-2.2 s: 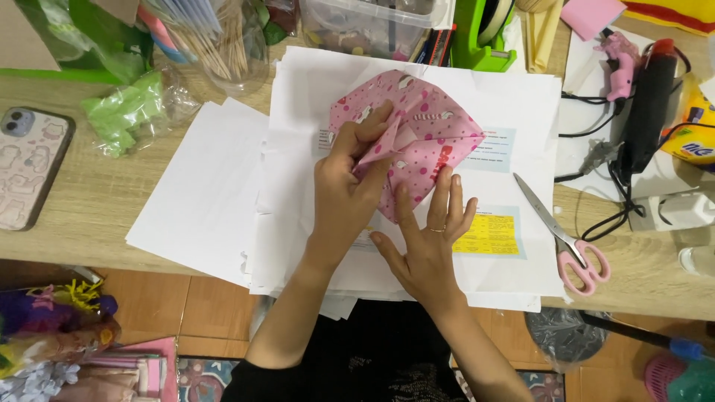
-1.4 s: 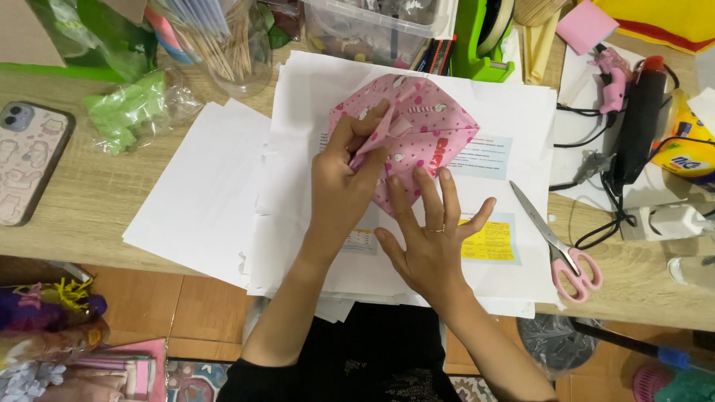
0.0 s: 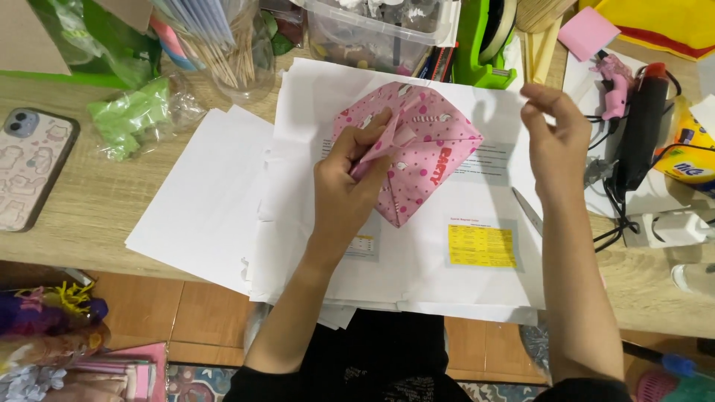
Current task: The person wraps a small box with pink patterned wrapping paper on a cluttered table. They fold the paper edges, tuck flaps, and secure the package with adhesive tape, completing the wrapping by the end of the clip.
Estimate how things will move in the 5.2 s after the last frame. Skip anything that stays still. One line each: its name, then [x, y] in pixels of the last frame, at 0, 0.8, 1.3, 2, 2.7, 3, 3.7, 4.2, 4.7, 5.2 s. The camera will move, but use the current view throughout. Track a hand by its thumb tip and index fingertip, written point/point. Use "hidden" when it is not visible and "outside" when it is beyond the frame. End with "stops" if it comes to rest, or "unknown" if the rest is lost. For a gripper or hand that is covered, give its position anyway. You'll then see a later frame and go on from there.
small box in pink patterned wrapping paper: [409, 147] [413, 149] [413, 149] [416, 150] [398, 147] [396, 146] [395, 143] [404, 146] [417, 151] [428, 162]
piece of clear adhesive tape: hidden [512, 48] [499, 85] [514, 91] [393, 174] [387, 170] [391, 166] hidden hidden hidden
left hand: [395, 154]/[385, 145] [397, 164]/[395, 141] [404, 159]/[393, 146] [395, 166]/[394, 149] [391, 160]/[387, 144] [391, 154]/[385, 144] [389, 174]/[391, 137] [403, 170]/[410, 130] [410, 168]/[414, 130] [404, 170]/[424, 143]
right hand: [528, 110]/[521, 89] [517, 43]/[545, 17] [498, 81]/[505, 92] [520, 81]/[522, 83] [403, 171]/[405, 177] [394, 159]/[413, 172] [397, 151]/[422, 163] [403, 145]/[450, 132] [448, 142]/[463, 102] [471, 153]/[478, 98]

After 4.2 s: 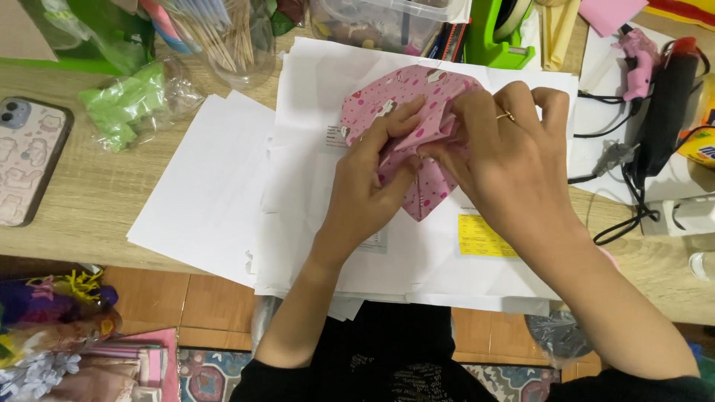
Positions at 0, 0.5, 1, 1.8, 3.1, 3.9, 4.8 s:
small box in pink patterned wrapping paper: [417, 134] [431, 139] [443, 150] [451, 150] [453, 151] [459, 147] [458, 150]
left hand: [415, 160]/[423, 116] [423, 158]/[428, 116] [417, 160]/[439, 131] [435, 155]/[460, 141] [451, 192]/[463, 183] [450, 165]/[462, 153] [427, 154]/[442, 143]
right hand: [415, 133]/[467, 117] [462, 128]/[480, 84] [489, 140]/[499, 80] [491, 162]/[470, 142] [485, 192]/[453, 176] [481, 177]/[477, 141] [512, 180]/[468, 159]

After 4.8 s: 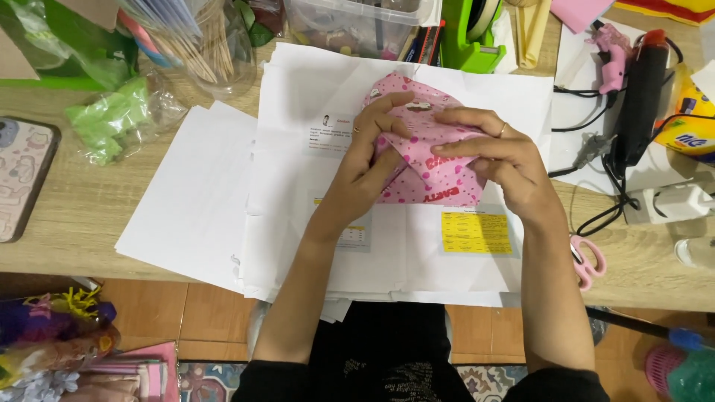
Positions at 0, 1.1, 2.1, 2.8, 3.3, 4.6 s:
small box in pink patterned wrapping paper: [426, 145] [431, 128] [431, 130] [433, 135] [430, 133] [432, 127]
piece of clear adhesive tape: hidden hidden hidden [487, 37] [496, 46] [431, 186]
left hand: [396, 151]/[407, 139] [437, 146]/[404, 108] [426, 173]/[403, 126] [426, 166]/[402, 116] [425, 164]/[403, 118] [427, 165]/[404, 129]
right hand: [480, 172]/[436, 154] [420, 166]/[468, 101] [420, 199]/[474, 117] [488, 27]/[503, 21] [499, 39]/[516, 26] [433, 187]/[438, 194]

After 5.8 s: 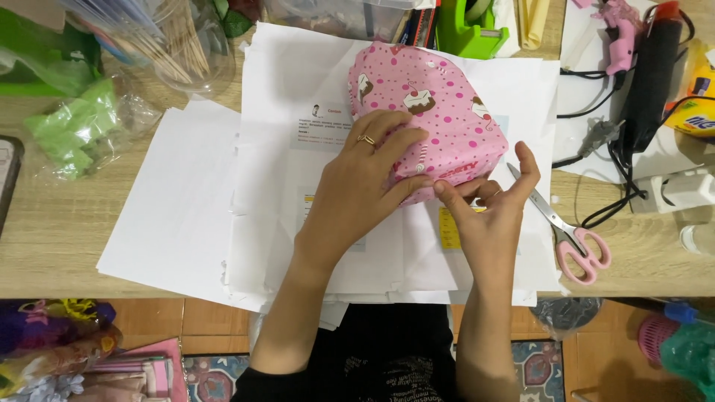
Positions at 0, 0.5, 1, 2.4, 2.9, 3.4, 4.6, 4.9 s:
small box in pink patterned wrapping paper: [431, 121] [428, 114] [419, 106] [476, 150] [478, 184] [489, 202] [489, 223] [492, 224]
left hand: [430, 179]/[421, 141] [445, 185]/[385, 103] [412, 154]/[377, 104] [445, 227]/[401, 131] [445, 234]/[412, 151] [456, 247]/[427, 193] [460, 257]/[445, 205] [459, 256]/[443, 206]
right hand: [441, 184]/[512, 146] [434, 180]/[478, 158] [416, 184]/[476, 155] [503, 210]/[517, 160] [459, 235]/[517, 179] [541, 206]/[542, 133] [497, 173]/[475, 184] [489, 184]/[487, 199]

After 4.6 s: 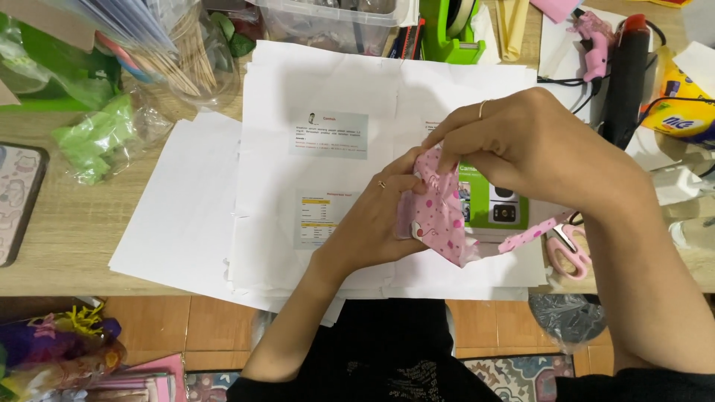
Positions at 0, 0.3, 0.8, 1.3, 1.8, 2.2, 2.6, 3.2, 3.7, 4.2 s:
small box in pink patterned wrapping paper: [464, 204] [465, 205] [468, 177] [472, 176] [465, 178] [473, 184] [462, 182] [462, 184] [462, 194] [462, 201]
left hand: [442, 241]/[424, 192] [440, 240]/[423, 192] [435, 227]/[416, 179] [442, 232]/[422, 180] [438, 234]/[414, 176] [436, 238]/[410, 180] [431, 236]/[406, 170] [436, 235]/[427, 181] [434, 239]/[435, 194] [434, 244]/[437, 204]
right hand: [465, 156]/[447, 167] [458, 165]/[458, 180] [476, 250]/[458, 199] [453, 230]/[453, 218] [480, 232]/[472, 201] [542, 239]/[558, 189] [465, 239]/[515, 182] [467, 245]/[477, 201] [504, 262]/[493, 204] [496, 184]/[476, 161]

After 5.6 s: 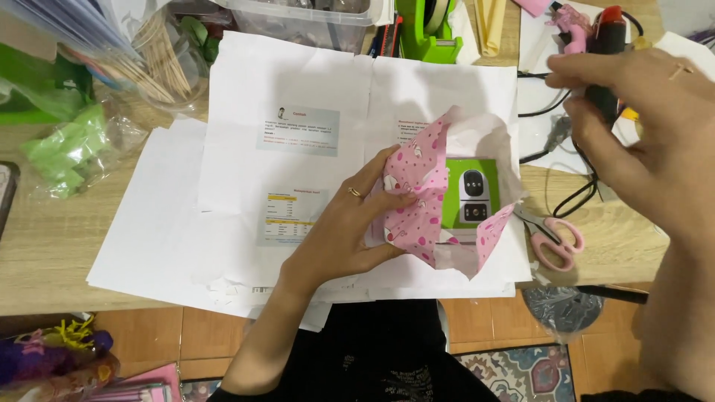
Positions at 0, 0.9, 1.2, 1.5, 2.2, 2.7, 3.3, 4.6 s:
left hand: [415, 244]/[415, 199] [416, 244]/[417, 181] [415, 243]/[424, 188] [414, 246]/[423, 191] [415, 244]/[423, 194] [417, 246]/[407, 180] [417, 242]/[423, 184] [418, 241]/[424, 185]
right hand: [579, 94]/[556, 68] [469, 177]/[453, 158] [458, 172]/[444, 158] [455, 138]/[485, 159] [436, 152]/[451, 150] [445, 162]/[462, 177] [422, 149]/[426, 115] [574, 116]/[555, 132]

